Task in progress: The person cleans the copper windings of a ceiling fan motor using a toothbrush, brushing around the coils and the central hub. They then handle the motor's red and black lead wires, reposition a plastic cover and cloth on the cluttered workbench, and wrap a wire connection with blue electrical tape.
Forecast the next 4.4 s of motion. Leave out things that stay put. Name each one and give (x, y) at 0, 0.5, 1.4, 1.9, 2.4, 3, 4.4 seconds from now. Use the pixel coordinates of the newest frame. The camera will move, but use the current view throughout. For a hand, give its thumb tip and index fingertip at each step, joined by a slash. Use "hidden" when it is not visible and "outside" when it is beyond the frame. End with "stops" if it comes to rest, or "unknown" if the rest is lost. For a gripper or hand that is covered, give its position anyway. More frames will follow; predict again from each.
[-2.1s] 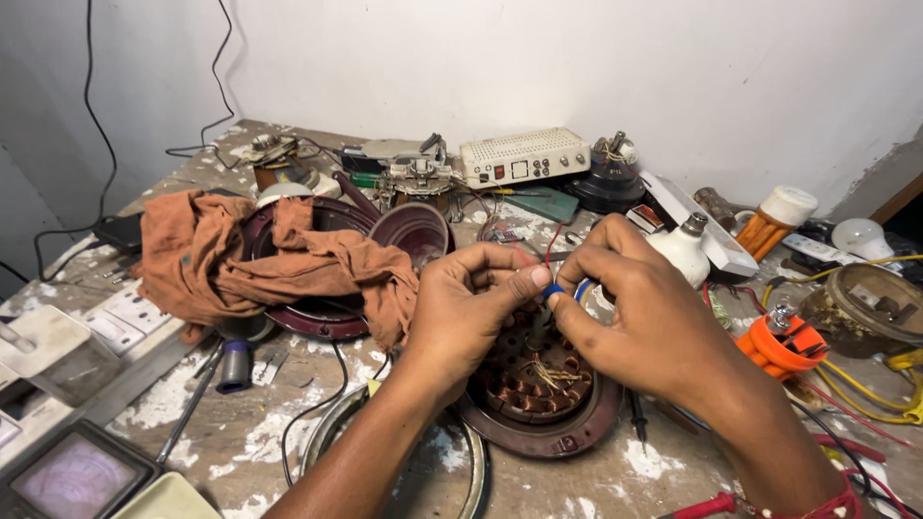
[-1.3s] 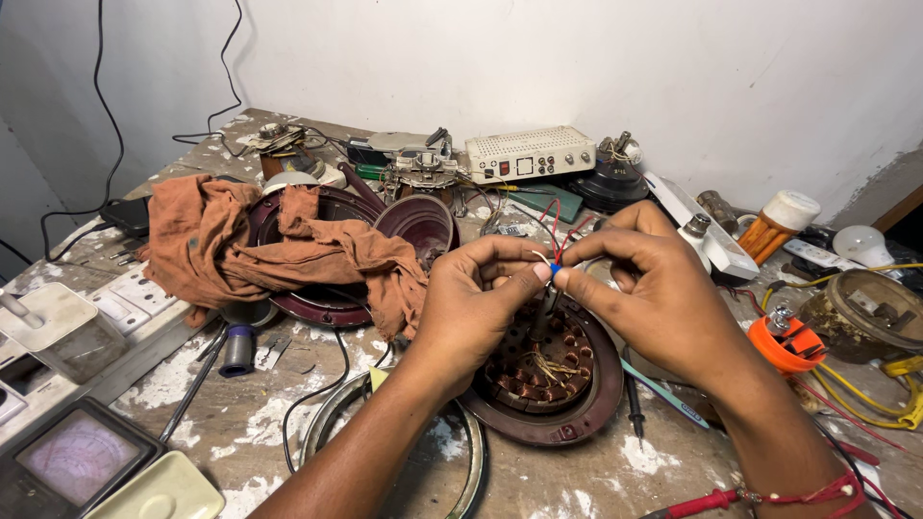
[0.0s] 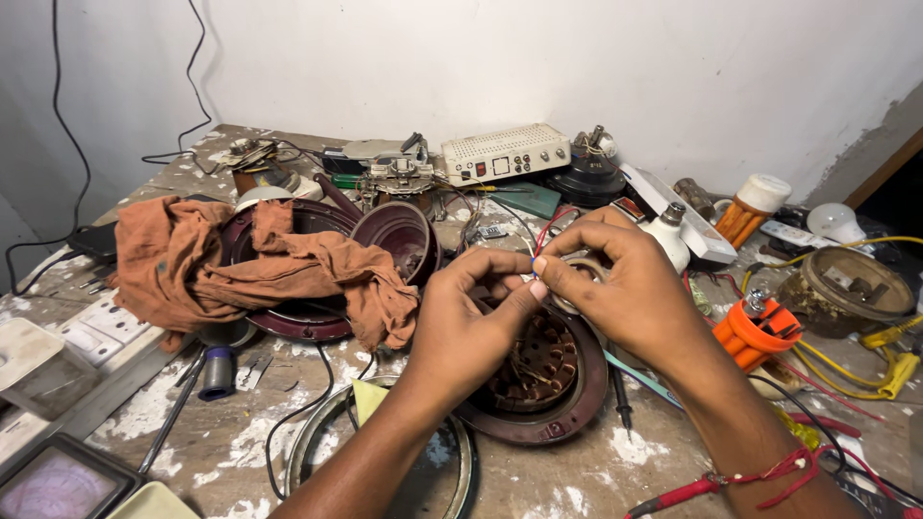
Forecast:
roll of blue electrical tape: (580, 277) (577, 294) (569, 254) (521, 247) (500, 241) (503, 273) (567, 281)
left hand: (541, 292)/(534, 273) (543, 298)/(541, 292) (533, 277)/(534, 274) (527, 275)/(513, 245) (521, 280)/(513, 261) (531, 295)/(509, 250) (532, 283)/(539, 280)
right hand: (540, 268)/(550, 253) (563, 286)/(549, 267) (568, 251)/(567, 227) (545, 268)/(545, 249) (544, 273)/(532, 264) (547, 274)/(537, 269) (553, 301)/(563, 266)

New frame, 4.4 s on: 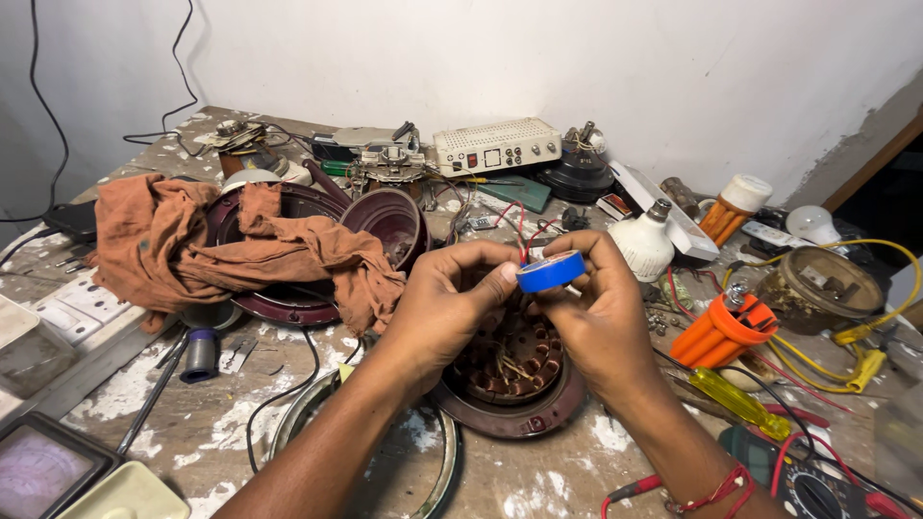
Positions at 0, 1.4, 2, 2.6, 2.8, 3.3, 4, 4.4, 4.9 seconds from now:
roll of blue electrical tape: (551, 271) (577, 262) (565, 247) (576, 273) (574, 275) (571, 285) (574, 283) (585, 283) (566, 275)
red and black motor lead wires: (522, 242) (537, 244) (536, 240) (549, 247) (549, 248) (550, 254) (551, 250) (562, 244) (544, 241)
left hand: (517, 272)/(524, 270) (535, 280)/(535, 269) (534, 276)/(529, 260) (535, 285)/(536, 265) (535, 283)/(532, 267) (536, 286)/(525, 279) (542, 287)/(533, 275) (543, 288)/(544, 290) (539, 285)/(537, 272)
right hand: (537, 291)/(547, 257) (566, 248)/(561, 250) (547, 285)/(560, 228) (556, 290)/(554, 253) (558, 293)/(553, 254) (551, 297)/(543, 268) (582, 324)/(591, 270) (360, 333)/(362, 309) (199, 353)/(174, 338)

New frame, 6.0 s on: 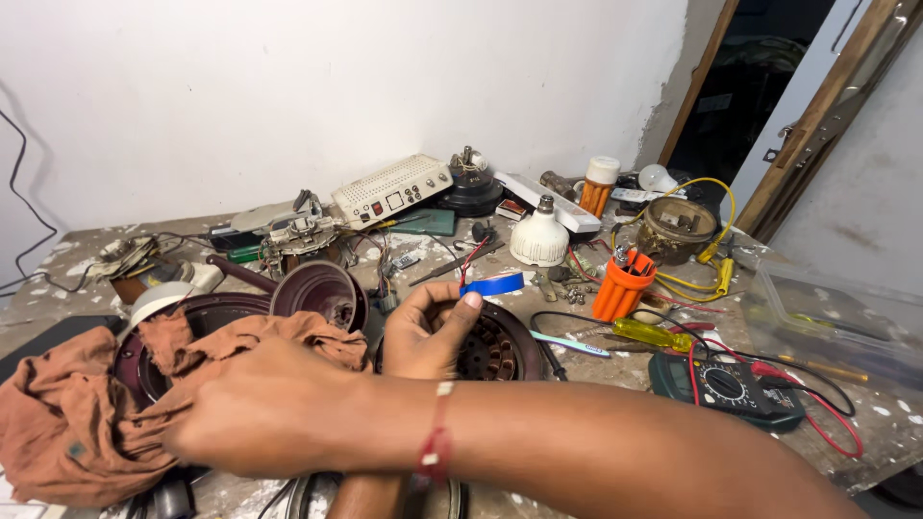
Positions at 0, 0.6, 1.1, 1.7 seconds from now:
roll of blue electrical tape: (496, 284) (510, 281) (531, 279) (545, 275)
red and black motor lead wires: (467, 262) (482, 257) (498, 251) (511, 248)
left hand: (476, 297)/(470, 292) (491, 294)/(483, 292) (510, 291)/(497, 285) (522, 284)/(510, 276)
right hand: (216, 440)/(219, 437) (558, 248)/(554, 245) (562, 252)/(555, 243) (544, 248)/(532, 239)

